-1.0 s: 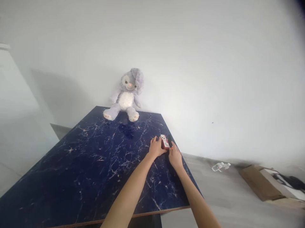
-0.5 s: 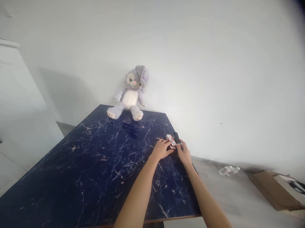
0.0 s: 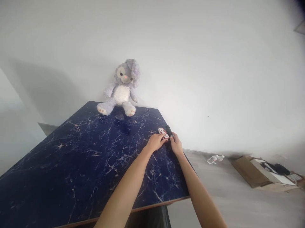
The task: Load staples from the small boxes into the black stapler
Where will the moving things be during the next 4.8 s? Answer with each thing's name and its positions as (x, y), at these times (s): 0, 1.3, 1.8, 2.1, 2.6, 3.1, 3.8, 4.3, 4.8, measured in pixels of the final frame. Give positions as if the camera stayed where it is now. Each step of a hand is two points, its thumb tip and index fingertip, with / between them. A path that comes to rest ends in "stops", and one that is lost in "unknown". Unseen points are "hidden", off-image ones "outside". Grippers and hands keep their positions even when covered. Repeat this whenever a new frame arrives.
stack of small red and white staple boxes: (163, 134) (163, 138) (163, 138) (163, 138) (163, 138) (163, 138) (152, 137) (107, 140) (81, 136)
black stapler: (169, 132) (170, 138) (170, 138) (170, 138) (170, 138) (170, 138) (159, 133) (119, 137) (88, 135)
left hand: (166, 140)/(166, 136) (125, 139)/(125, 133) (127, 141)/(126, 137) (127, 141)/(126, 137) (127, 141)/(126, 137) (119, 136)/(119, 139) (88, 131)/(91, 134) (92, 133)/(95, 131) (83, 133)/(84, 132)
right hand: (172, 137)/(172, 132) (141, 139)/(142, 129) (135, 140)/(135, 136) (135, 140)/(134, 136) (135, 140)/(135, 136) (159, 128)/(162, 122) (156, 131)/(158, 133) (119, 133)/(123, 132) (95, 133)/(97, 131)

